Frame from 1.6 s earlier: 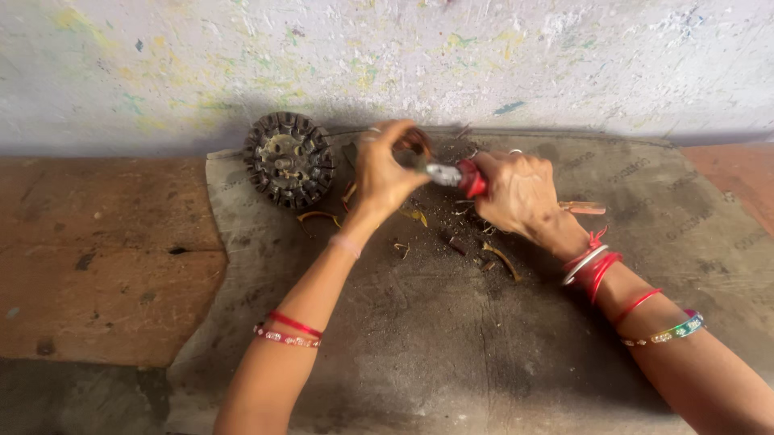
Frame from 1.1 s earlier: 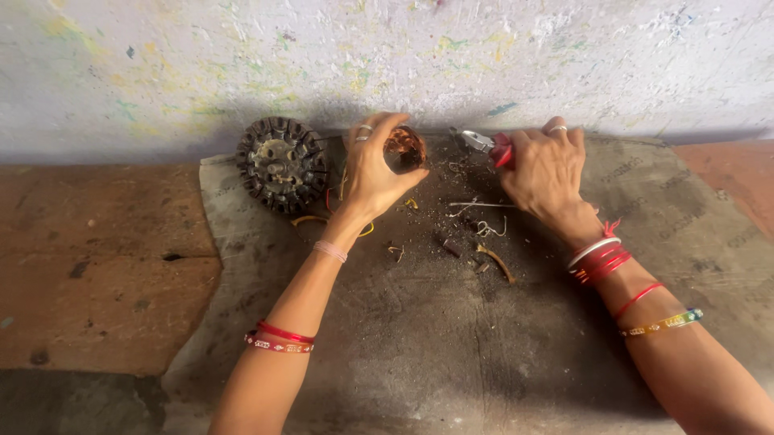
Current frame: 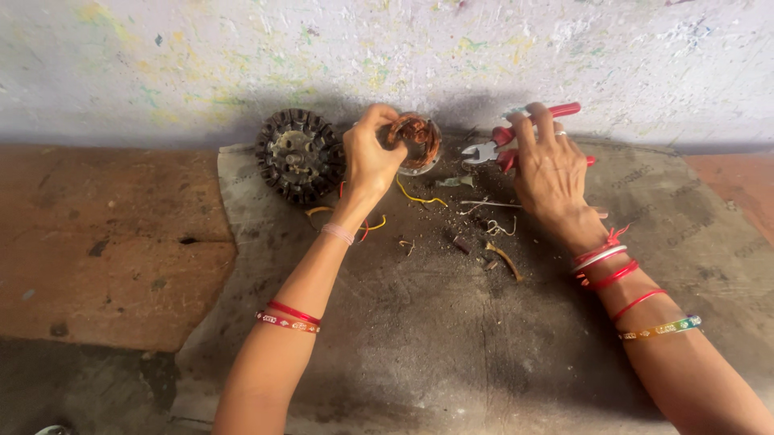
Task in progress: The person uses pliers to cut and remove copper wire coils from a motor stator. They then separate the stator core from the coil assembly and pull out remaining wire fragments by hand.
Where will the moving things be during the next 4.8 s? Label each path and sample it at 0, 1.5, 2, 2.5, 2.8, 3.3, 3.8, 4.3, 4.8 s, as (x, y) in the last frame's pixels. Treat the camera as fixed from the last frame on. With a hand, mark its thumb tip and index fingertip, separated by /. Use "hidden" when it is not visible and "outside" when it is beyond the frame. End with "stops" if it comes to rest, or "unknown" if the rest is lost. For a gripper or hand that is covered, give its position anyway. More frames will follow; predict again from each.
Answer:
small stator with copper coils: (414, 144) (432, 156) (436, 158) (438, 163) (437, 161) (440, 164) stops
left hand: (401, 138)/(399, 118) (428, 141)/(436, 131) (441, 167)/(452, 137) (438, 156)/(447, 131) (432, 145)/(434, 135) (440, 143)/(437, 135) stops
right hand: (517, 161)/(514, 117) (508, 170)/(501, 126) (499, 161)/(502, 129) (508, 161)/(512, 127) (499, 156)/(509, 131) (496, 145)/(514, 130) (499, 143)/(517, 120) (498, 145)/(517, 127) (499, 139)/(519, 127)

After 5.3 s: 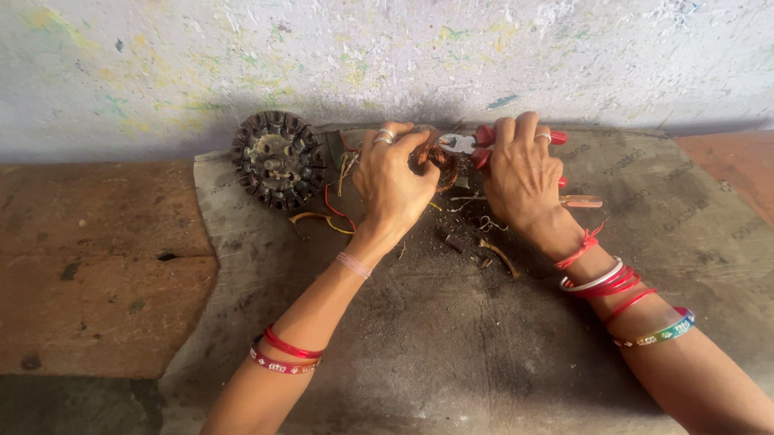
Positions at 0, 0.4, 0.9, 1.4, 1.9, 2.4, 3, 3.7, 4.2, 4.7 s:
red-handled pliers: (484, 146) (481, 146) (480, 150) (484, 147) (487, 143) (489, 141) (491, 144) (490, 146) (489, 148) (527, 116)
small stator with copper coils: (431, 163) (431, 163) (432, 164) (436, 180) (443, 188) stops
left hand: (428, 163)/(425, 135) (426, 166)/(424, 136) (428, 162)/(423, 134) (424, 164)/(428, 143) (429, 163)/(431, 144) (429, 161)/(431, 150) (431, 159)/(434, 152) (425, 130)/(438, 140) (430, 148)/(430, 152) (424, 165)/(426, 150)
right hand: (491, 169)/(503, 134) (491, 156)/(509, 137) (483, 160)/(496, 146) (478, 155)/(497, 139) (494, 149)/(495, 127) (501, 144)/(501, 119) (508, 144)/(501, 123) (502, 150)/(501, 128) (505, 163)/(500, 132) (509, 120)/(511, 124)

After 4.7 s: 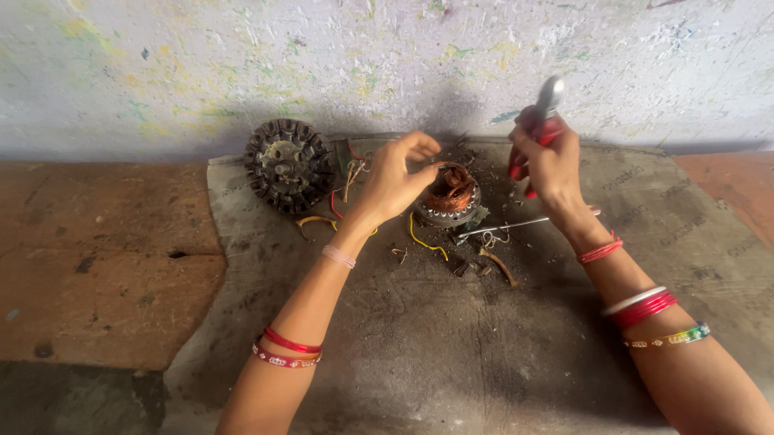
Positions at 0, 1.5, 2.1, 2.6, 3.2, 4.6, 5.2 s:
red-handled pliers: (536, 127) (519, 186) (519, 186) (519, 186) (519, 186) (516, 146) (492, 144)
small stator with copper coils: (449, 195) (440, 203) (440, 196) (440, 188) (450, 188) (419, 156) (433, 164)
left hand: (434, 170)/(436, 156) (433, 199)/(441, 150) (444, 187)/(439, 127) (439, 180)/(444, 124) (458, 184)/(449, 123) (411, 143)/(394, 128) (416, 139)/(405, 122)
right hand: (518, 130)/(520, 135) (456, 194)/(444, 166) (446, 192)/(444, 159) (447, 184)/(450, 132) (468, 162)/(479, 145) (512, 152)/(519, 154) (482, 161)/(496, 187)

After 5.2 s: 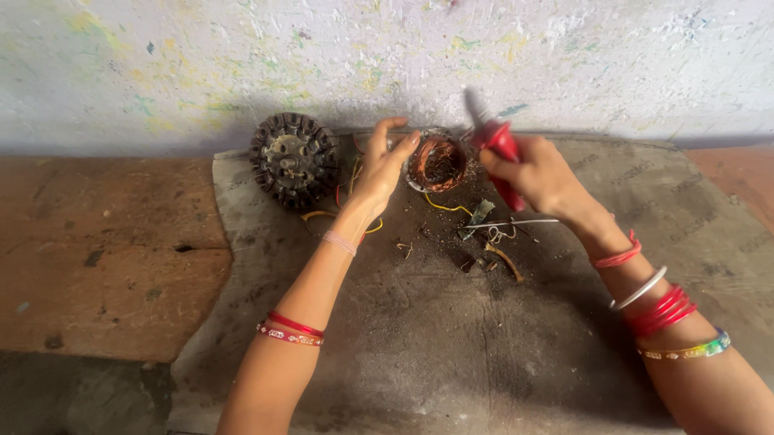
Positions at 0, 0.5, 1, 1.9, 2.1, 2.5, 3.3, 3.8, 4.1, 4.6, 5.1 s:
red-handled pliers: (495, 139) (470, 172) (468, 174) (469, 175) (468, 176) (469, 175) (471, 181) (461, 187) (457, 192) (464, 174) (506, 159)
small stator with copper coils: (435, 161) (423, 153) (433, 146) (434, 147) (435, 147) (434, 147) (433, 148) (432, 166) (423, 174) (410, 168) (415, 174)
left hand: (418, 135)/(407, 119) (393, 130)/(400, 120) (405, 127)/(411, 114) (405, 128)/(411, 116) (405, 128)/(411, 116) (407, 129)/(412, 116) (418, 136)/(416, 120) (405, 132)/(412, 136) (414, 128)/(418, 145) (403, 123)/(409, 135) (409, 133)/(414, 138)
right hand: (485, 157)/(500, 183) (469, 189)/(499, 204) (463, 193)/(487, 206) (463, 194)/(482, 209) (463, 194)/(484, 211) (464, 194)/(487, 214) (463, 199)/(491, 212) (476, 205)/(468, 191) (467, 200)/(464, 184) (474, 171)/(471, 168) (496, 123)/(510, 116)

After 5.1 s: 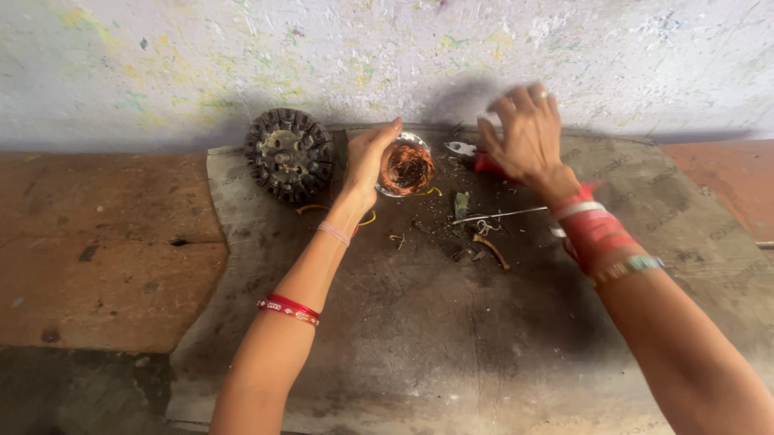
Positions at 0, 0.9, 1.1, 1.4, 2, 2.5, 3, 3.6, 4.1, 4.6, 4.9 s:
small stator with copper coils: (404, 166) (421, 175) (423, 175) (430, 178) (430, 175) (426, 173) (413, 164) (415, 153) (440, 167) stops
left hand: (398, 126)/(403, 131) (412, 123)/(423, 148) (403, 122)/(418, 149) (420, 124)/(428, 131) (416, 131)/(425, 146) (404, 125)/(401, 132) (392, 129)/(393, 117) (424, 147)/(420, 157) (432, 143)/(437, 148) (444, 183)/(440, 167) (445, 157)/(443, 159)
right hand: (481, 117)/(494, 110) (428, 183)/(427, 139) (420, 186)/(421, 150) (433, 166)/(436, 156) (473, 135)/(470, 129) (462, 140)/(459, 132) (480, 137)/(480, 128) (475, 140)/(479, 134) (464, 143)/(452, 133) (452, 159)/(449, 154) (456, 145)/(453, 143)

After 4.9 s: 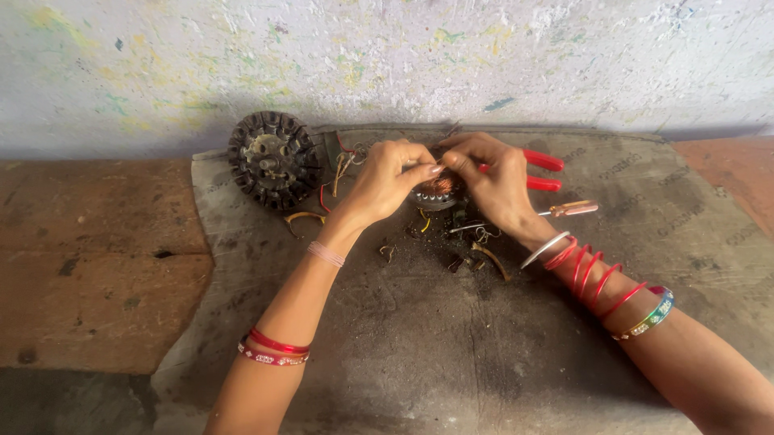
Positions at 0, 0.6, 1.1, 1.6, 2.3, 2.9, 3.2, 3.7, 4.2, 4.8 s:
red-handled pliers: (487, 162) (487, 162) (487, 162) (487, 162) (487, 162) (487, 162) (487, 162) (494, 159) (491, 125) (444, 164)
small stator with copper coils: (435, 180) (437, 179) (437, 179) (437, 179) (416, 190) (397, 197) (395, 196) (414, 215) (406, 155) (391, 137)
left hand: (439, 170)/(437, 171) (440, 169)/(440, 148) (413, 128)/(416, 124) (405, 151)/(405, 116) (427, 148)/(395, 174) (390, 124)/(381, 164) (412, 136)/(406, 154) (419, 243)/(425, 183) (411, 174)/(414, 115) (396, 144)/(386, 114)
right hand: (451, 156)/(448, 154) (482, 137)/(472, 128) (479, 140)/(471, 117) (514, 114)/(501, 106) (522, 186)/(506, 142) (525, 181)/(499, 139) (521, 187)/(502, 138) (521, 181)/(514, 148) (506, 152)/(496, 142) (445, 176)/(443, 195)

